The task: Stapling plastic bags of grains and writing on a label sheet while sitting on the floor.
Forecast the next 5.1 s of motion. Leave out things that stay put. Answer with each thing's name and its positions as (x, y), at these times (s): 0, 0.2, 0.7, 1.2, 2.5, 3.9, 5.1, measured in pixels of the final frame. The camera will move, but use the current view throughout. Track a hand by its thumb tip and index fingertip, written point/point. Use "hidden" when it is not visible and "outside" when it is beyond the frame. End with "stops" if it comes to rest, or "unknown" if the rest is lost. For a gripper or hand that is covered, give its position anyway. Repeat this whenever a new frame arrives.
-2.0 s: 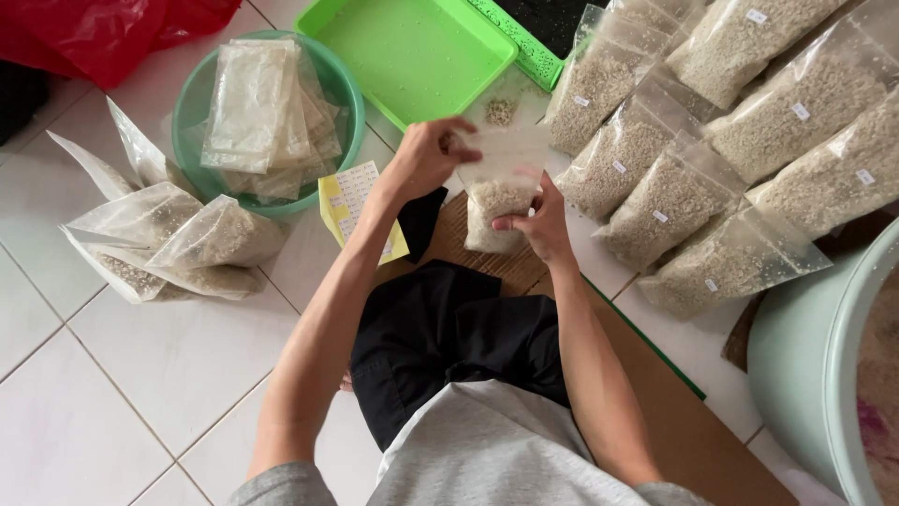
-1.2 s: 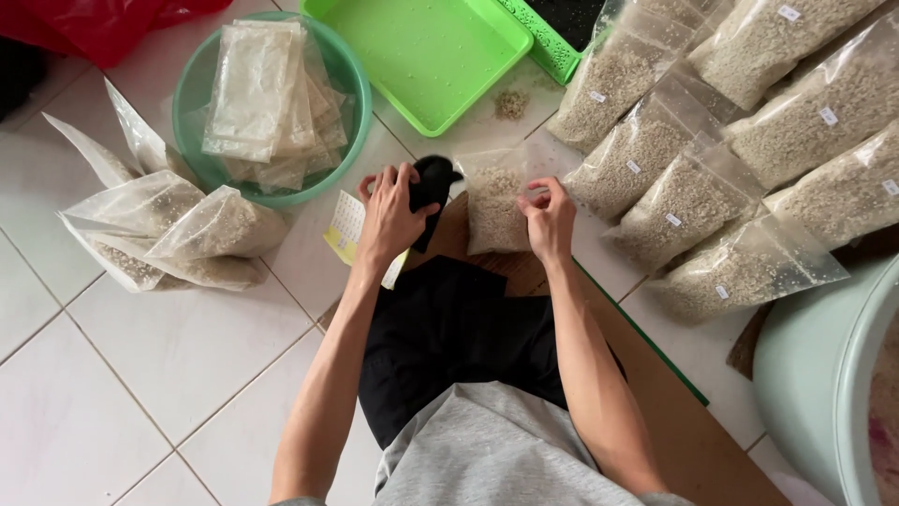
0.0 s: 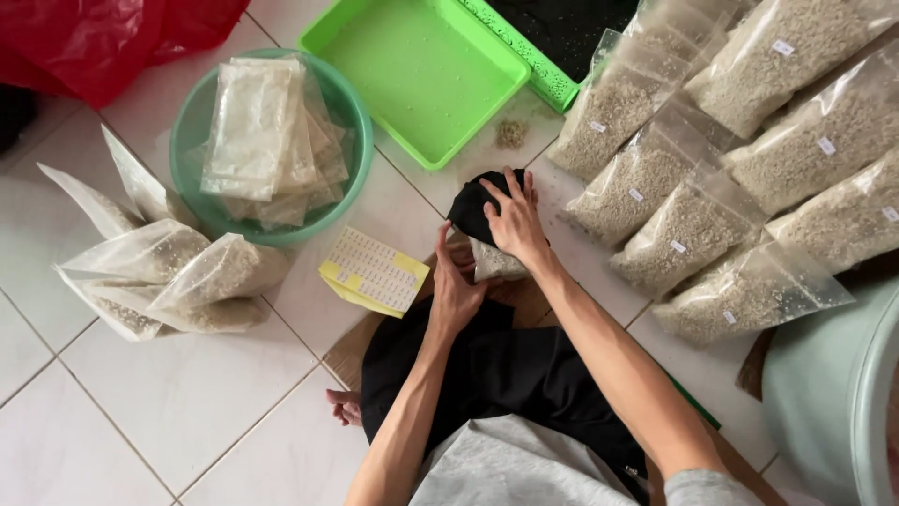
small clear bag of grains: (494, 253) (492, 194) (487, 230) (497, 218) (503, 224) (607, 213) (522, 200)
black cloth: (483, 204) (477, 230) (487, 217) (493, 261) (421, 234) (453, 242) (504, 211)
left hand: (505, 281)/(448, 220) (493, 275)/(439, 214) (493, 276)/(470, 231) (485, 272)/(466, 232) (451, 254)/(385, 242) (471, 266)/(464, 234) (498, 201)/(495, 169)
right hand: (485, 203)/(480, 179) (482, 238)/(475, 208) (495, 218)/(491, 187) (495, 275)/(478, 267) (466, 253)/(518, 205) (596, 204)/(642, 176) (517, 229)/(525, 177)

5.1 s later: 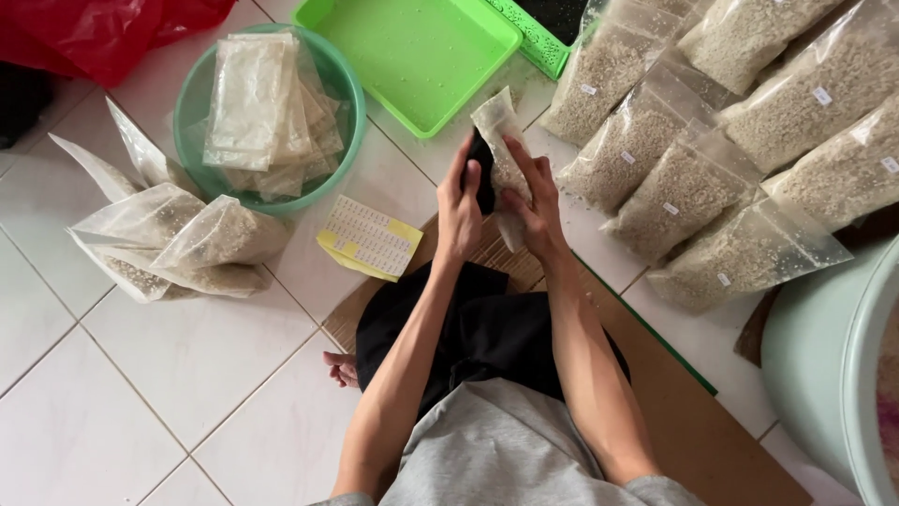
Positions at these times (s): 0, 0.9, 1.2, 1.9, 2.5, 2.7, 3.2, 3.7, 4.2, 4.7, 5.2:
small clear bag of grains: (504, 162) (577, 152) (569, 167) (628, 175) (631, 176) (630, 176) (626, 177) (592, 178) (573, 173) (554, 178) (507, 161)
black cloth: (480, 169) (535, 194) (471, 203) (463, 167) (520, 223) (433, 138) (518, 231) (467, 163) (501, 207) (454, 169) (470, 189)
left hand: (479, 162)/(476, 131) (511, 249)/(548, 211) (456, 206)/(451, 184) (475, 186)/(449, 146) (493, 233)/(508, 232) (429, 168)/(438, 165) (495, 253)/(506, 234) (464, 188)/(474, 166) (489, 216)/(493, 183) (478, 193)/(459, 156) (491, 224)/(480, 204)
right hand: (500, 191)/(507, 138) (583, 184)/(568, 170) (550, 172)/(590, 145) (577, 161)/(664, 182) (588, 161)/(667, 180) (585, 159)/(662, 178) (583, 163)/(660, 178) (561, 171)/(651, 164) (539, 168)/(614, 146) (526, 172)/(589, 147) (512, 205)/(523, 158)

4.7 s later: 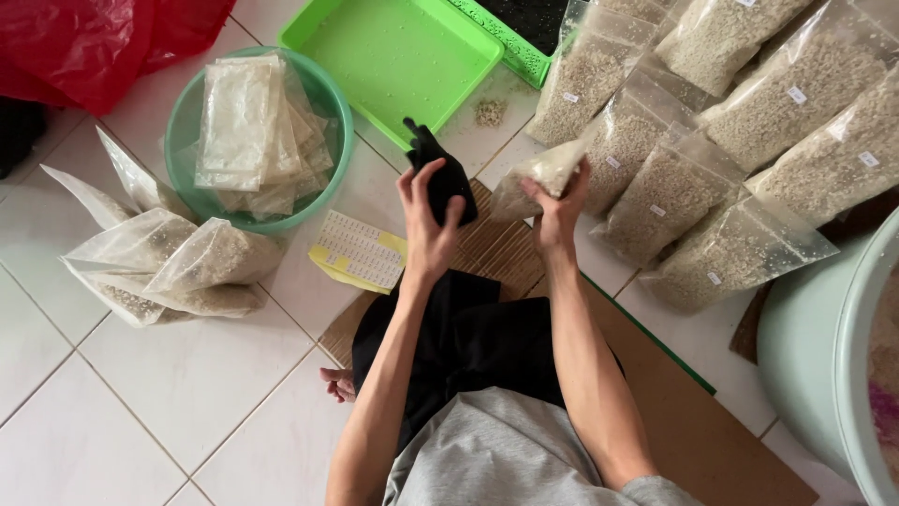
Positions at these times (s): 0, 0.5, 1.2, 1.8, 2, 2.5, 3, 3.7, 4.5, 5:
small clear bag of grains: (541, 179) (493, 164) (482, 171) (482, 179) (492, 182) (529, 172) (518, 171) (513, 164) (501, 169) (498, 171)
black cloth: (441, 174) (458, 193) (452, 196) (447, 199) (445, 200) (468, 216) (489, 256) (493, 257) (457, 208) (454, 216)
left hand: (466, 197)/(445, 161) (481, 226)/(470, 207) (490, 210)/(466, 214) (490, 203)/(475, 192) (438, 183)/(456, 184) (498, 228)/(476, 225) (505, 240)/(493, 238) (519, 230)/(487, 215) (492, 223)/(466, 237) (495, 214)/(464, 234)
right hand: (513, 174)/(574, 146) (500, 207)/(509, 160) (475, 214)/(484, 182) (478, 213)/(489, 182) (488, 201)/(500, 181) (540, 171)/(533, 160) (533, 188)/(536, 165) (510, 190)/(521, 162) (486, 235)/(504, 174) (484, 226)/(497, 183)

